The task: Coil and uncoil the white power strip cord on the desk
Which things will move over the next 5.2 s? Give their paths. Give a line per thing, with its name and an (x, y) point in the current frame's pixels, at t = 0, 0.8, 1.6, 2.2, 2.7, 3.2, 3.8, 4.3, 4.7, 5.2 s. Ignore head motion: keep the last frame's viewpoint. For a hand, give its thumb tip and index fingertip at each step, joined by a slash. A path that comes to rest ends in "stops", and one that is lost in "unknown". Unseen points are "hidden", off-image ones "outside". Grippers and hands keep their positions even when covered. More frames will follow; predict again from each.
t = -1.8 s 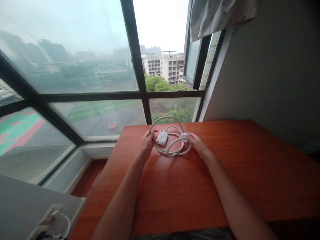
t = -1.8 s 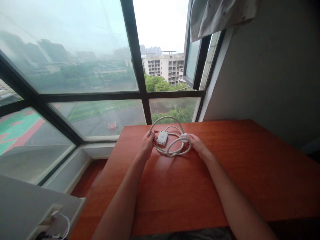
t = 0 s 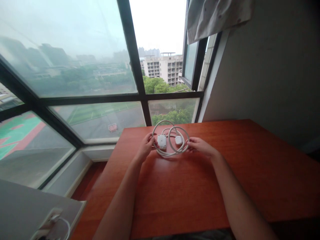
white power strip with cord: (169, 141) (173, 146) (174, 143) (173, 143) (173, 143) (175, 142) (178, 142) (180, 144) (181, 143) (184, 143)
left hand: (156, 137)/(157, 135) (163, 143)/(161, 135) (155, 143)/(159, 140) (154, 144)/(158, 142) (153, 147)/(156, 147) (163, 139)/(161, 133) (168, 140)/(168, 139) (173, 147)/(174, 136) (176, 161)/(174, 137) (162, 150)/(165, 138)
right hand: (185, 143)/(186, 145) (193, 139)/(192, 144) (195, 134)/(194, 138) (194, 135)/(194, 138) (193, 133)/(194, 137) (192, 134)/(191, 134) (190, 137)/(188, 133) (192, 137)/(190, 132) (195, 136)/(192, 134) (204, 132)/(200, 129)

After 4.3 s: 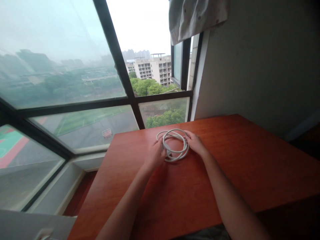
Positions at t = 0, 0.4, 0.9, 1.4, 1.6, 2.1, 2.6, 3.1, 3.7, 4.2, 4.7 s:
left hand: (166, 149)/(166, 137) (171, 163)/(166, 139) (156, 153)/(157, 141) (152, 147)/(155, 145) (151, 147)/(154, 144) (145, 147)/(149, 144) (139, 148)/(141, 147) (146, 149)/(145, 142) (142, 144)/(145, 139) (146, 151)/(148, 151) (143, 150)/(144, 144)
right hand: (185, 137)/(182, 132) (187, 136)/(184, 134) (195, 131)/(192, 128) (203, 131)/(200, 130) (203, 134)/(201, 131) (206, 136)/(205, 132) (212, 140)/(210, 138) (206, 140)/(203, 137) (205, 140)/(202, 137) (207, 133)/(207, 129) (211, 130)/(215, 126)

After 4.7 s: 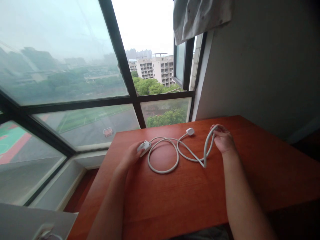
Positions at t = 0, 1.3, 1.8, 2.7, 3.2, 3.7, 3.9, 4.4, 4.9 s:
white power strip with cord: (178, 148) (169, 151) (167, 151) (171, 148) (172, 147) (173, 152) stops
left hand: (144, 149)/(145, 142) (169, 148)/(170, 149) (170, 144)/(172, 147) (168, 138)/(169, 135) (169, 138)/(171, 134) (174, 142)/(176, 140) (172, 142)/(173, 139) (166, 141)/(169, 137) (169, 149)/(168, 151)
right hand: (213, 131)/(217, 127) (192, 134)/(188, 128) (174, 152)/(175, 153) (196, 146)/(197, 150) (211, 136)/(209, 136) (211, 145)/(209, 142) (192, 158)/(191, 158) (203, 158)/(201, 160) (227, 140)/(223, 135)

